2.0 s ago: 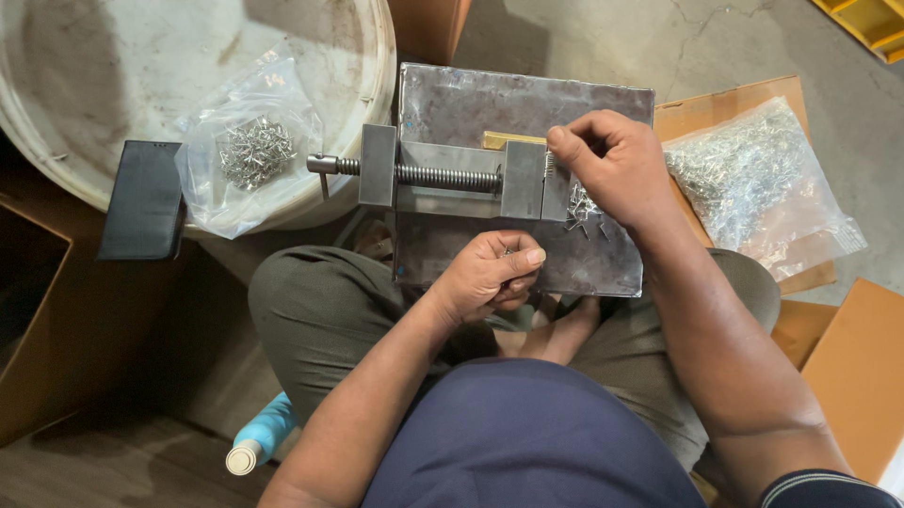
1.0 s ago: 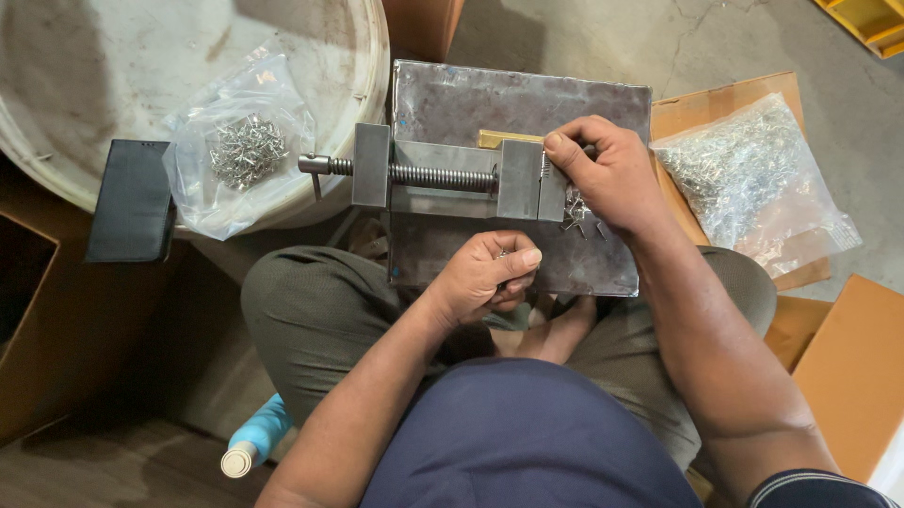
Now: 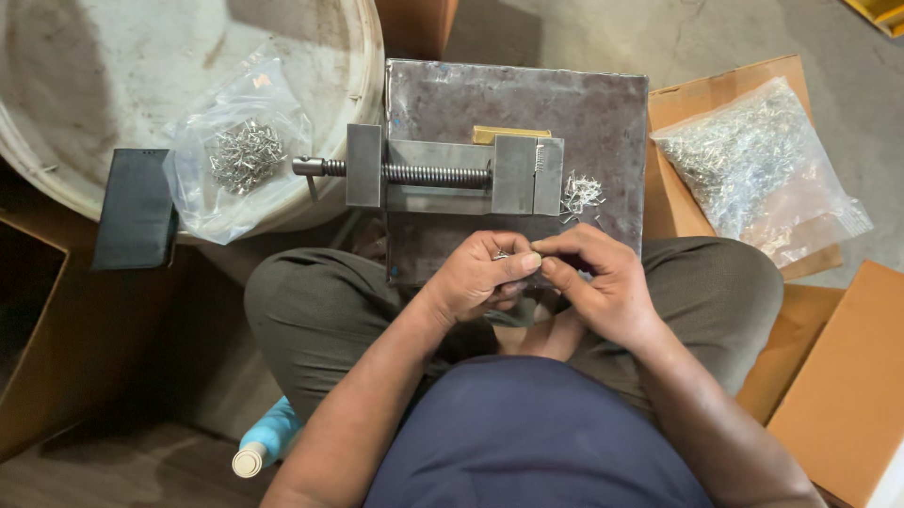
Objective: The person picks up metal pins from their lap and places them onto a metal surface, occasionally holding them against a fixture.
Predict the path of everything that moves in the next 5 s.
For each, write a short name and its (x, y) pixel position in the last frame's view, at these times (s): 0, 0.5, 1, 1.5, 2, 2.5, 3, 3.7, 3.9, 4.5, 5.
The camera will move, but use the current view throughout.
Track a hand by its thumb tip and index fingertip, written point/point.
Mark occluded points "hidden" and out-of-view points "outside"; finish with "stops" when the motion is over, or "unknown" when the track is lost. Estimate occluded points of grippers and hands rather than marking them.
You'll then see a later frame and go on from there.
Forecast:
small metal pin: (538, 254) (540, 254) (541, 251) (537, 252) (534, 184) (535, 178) (540, 176) hidden hidden hidden hidden
left hand: (530, 256)/(524, 273) (528, 248)/(528, 269) (532, 250)/(534, 261) (522, 256)/(530, 263) (507, 237)/(519, 262) (511, 237)/(524, 260) (504, 220)/(526, 252) (484, 204)/(544, 237) (540, 220)/(551, 256) (612, 216)/(589, 232) (636, 259)/(609, 237)
right hand: (547, 265)/(541, 247) (548, 262)/(551, 252) (550, 254)/(553, 253) (549, 254)/(553, 243) (547, 188)/(548, 182) (545, 189)/(542, 174) (563, 189)/(562, 174) (517, 264)/(526, 246) (539, 264)/(550, 256) (590, 236)/(600, 233) (589, 243)/(598, 234)

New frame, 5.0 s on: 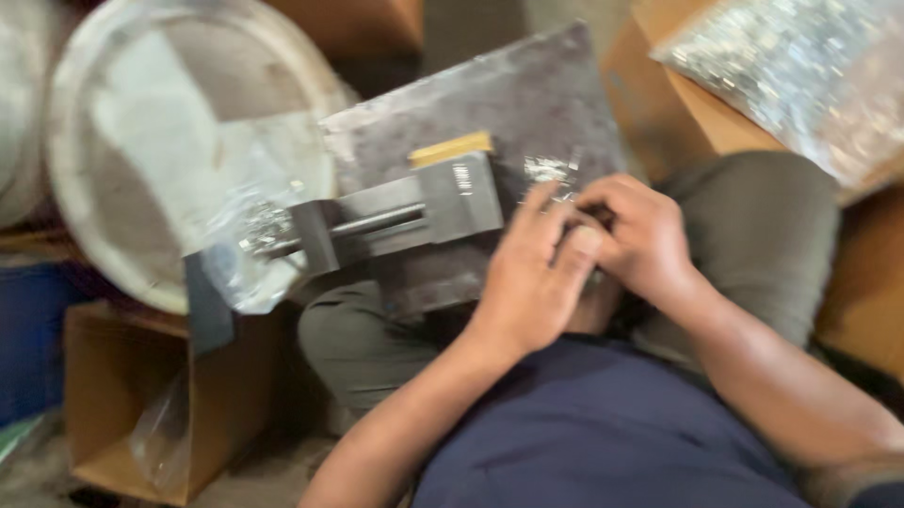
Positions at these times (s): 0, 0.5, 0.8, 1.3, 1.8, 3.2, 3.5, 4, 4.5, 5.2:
small metal pin: hidden hidden (521, 246) (520, 243) (524, 280) (447, 188) (444, 190) (441, 192) (447, 186) (450, 160)
left hand: (591, 237)/(578, 209) (549, 236)/(555, 203) (508, 269)/(503, 248) (502, 257)/(493, 243) (526, 289)/(526, 281) (463, 262)/(458, 253) (463, 263)/(460, 255) (466, 263)/(463, 255) (463, 264)/(458, 255) (484, 179)/(414, 122)
right hand: (575, 214)/(582, 201) (568, 201)/(579, 189) (567, 193)/(572, 190) (548, 261)/(539, 245) (548, 273)/(543, 271) (481, 176)/(479, 170) (478, 174)/(477, 170) (473, 172)/(476, 167) (480, 168)/(484, 161) (478, 141)/(477, 131)

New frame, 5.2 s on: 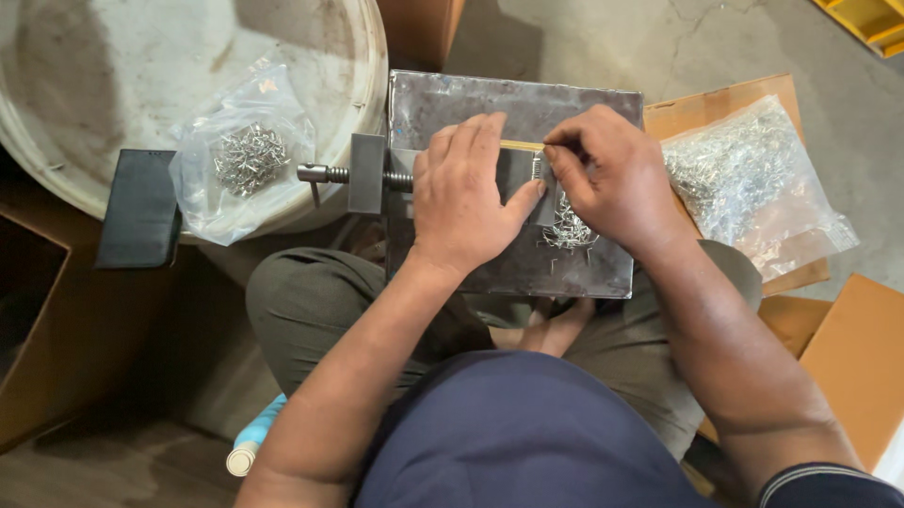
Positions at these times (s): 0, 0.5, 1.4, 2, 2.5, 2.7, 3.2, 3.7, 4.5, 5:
left hand: (536, 188)/(499, 114) (538, 183)/(519, 138) (552, 208)/(520, 134) (555, 208)/(529, 144) (554, 207)/(512, 129) (558, 210)/(513, 127) (536, 189)/(512, 125) (536, 180)/(510, 122) (543, 281)/(539, 249) (538, 278)/(530, 277)
right hand: (552, 151)/(556, 142) (546, 159)/(551, 148) (563, 167)/(551, 147) (568, 179)/(552, 152) (560, 189)/(559, 149) (559, 201)/(553, 160) (590, 183)/(594, 155) (572, 265)/(573, 254) (561, 255)/(566, 249) (554, 272)/(551, 264)

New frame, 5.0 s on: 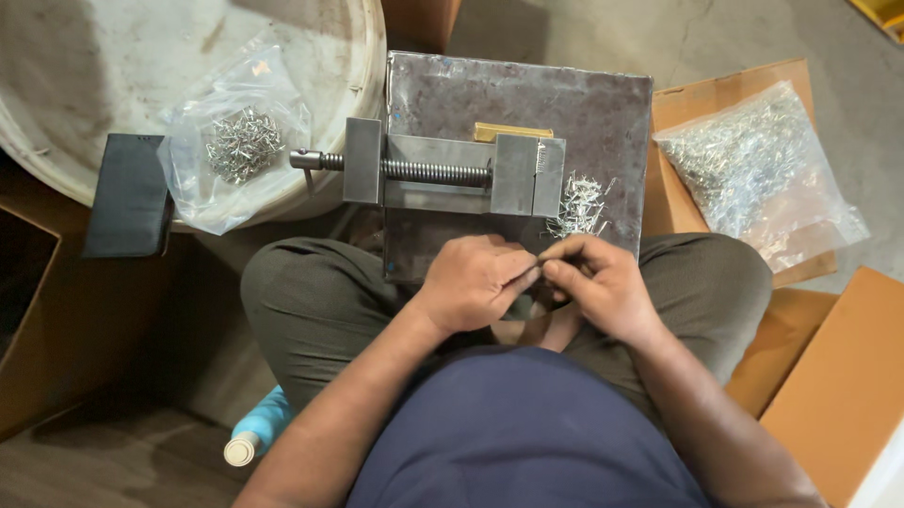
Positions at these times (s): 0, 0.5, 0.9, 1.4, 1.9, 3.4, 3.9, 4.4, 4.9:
small metal pin: (540, 264) (576, 160) (547, 142) (542, 143) (542, 150) hidden hidden hidden hidden
small metal pin: hidden hidden hidden hidden hidden (599, 219) (596, 224) (540, 267) (531, 269)
left hand: (533, 274)/(526, 273) (525, 282)/(519, 257) (526, 273)/(519, 252) (527, 270)/(521, 252) (523, 269)/(519, 252) (525, 270)/(516, 255) (525, 267)/(514, 254) (537, 285)/(530, 264) (527, 279)/(530, 265)
right hand: (550, 268)/(548, 259) (587, 167)/(590, 156) (557, 141)/(559, 135) (546, 148)/(548, 137) (603, 147)/(600, 131) (606, 216)/(613, 209) (603, 219)/(611, 217) (556, 258)/(564, 258) (543, 276)/(544, 266)

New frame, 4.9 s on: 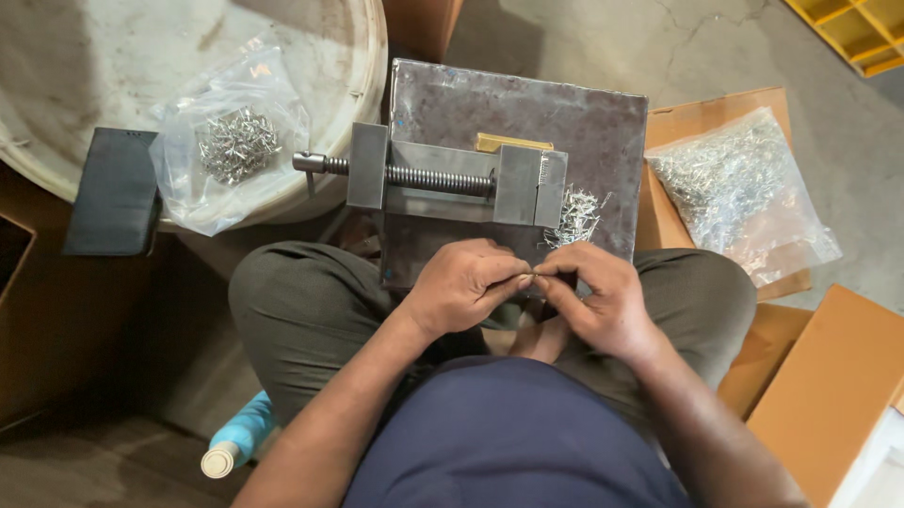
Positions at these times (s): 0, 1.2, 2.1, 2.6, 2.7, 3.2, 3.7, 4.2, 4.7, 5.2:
small metal pin: (533, 274) (553, 151) (552, 149) hidden hidden hidden hidden hidden hidden hidden
small metal pin: hidden hidden hidden hidden hidden hidden hidden hidden (565, 235) (546, 256)
left hand: (529, 284)/(531, 270) (530, 277)/(523, 255) (529, 273)/(520, 252) (525, 274)/(517, 254) (527, 273)/(518, 256) (534, 272)/(524, 257) (537, 271)/(527, 249) (535, 264)/(532, 250) (536, 264)/(532, 249) (544, 264)/(536, 246)
right hand: (543, 281)/(545, 272) (563, 152)/(568, 146) (569, 152)/(562, 143) (611, 209)/(613, 203) (605, 242)/(607, 234) (588, 247)/(594, 242) (607, 241)/(607, 229) (565, 251)/(574, 231) (576, 238)/(581, 234) (560, 259)/(564, 252)

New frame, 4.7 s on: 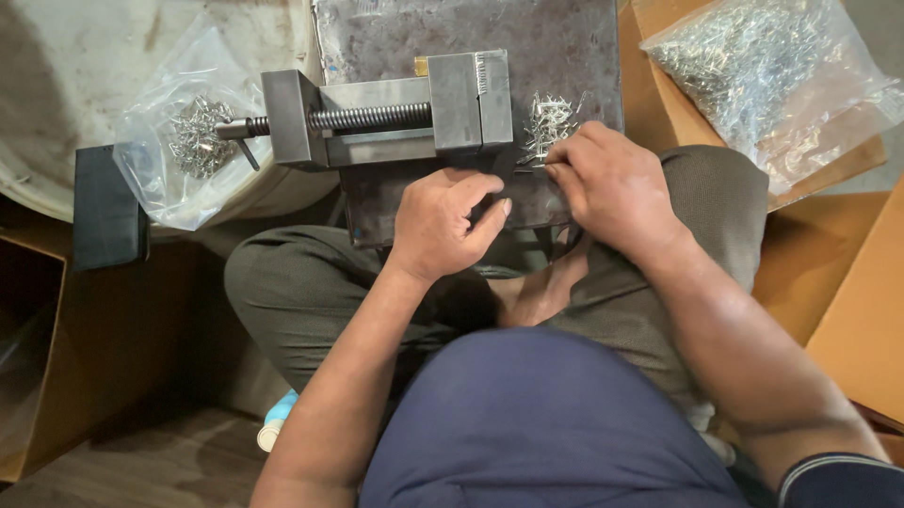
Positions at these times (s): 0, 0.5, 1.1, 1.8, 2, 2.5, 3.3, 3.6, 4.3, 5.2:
small metal pin: (538, 165) (515, 191) (509, 195) (519, 164) (507, 129) (498, 131) (496, 136) (499, 131) (499, 141) (518, 201)
left hand: (504, 202)/(497, 187) (509, 200)/(500, 182) (498, 198)/(496, 199) (505, 208)/(497, 184) (499, 200)/(491, 184) (498, 202)/(492, 186) (503, 205)/(495, 162) (499, 206)/(487, 158) (504, 201)/(497, 155) (502, 205)/(500, 182)
right hand: (552, 167)/(556, 160) (532, 192)/(533, 183) (525, 202)/(523, 188) (533, 169)/(534, 158) (522, 127)/(522, 117) (511, 123)/(513, 114) (510, 132)/(509, 123) (515, 131)/(515, 124) (515, 144)/(511, 129) (527, 205)/(529, 201)

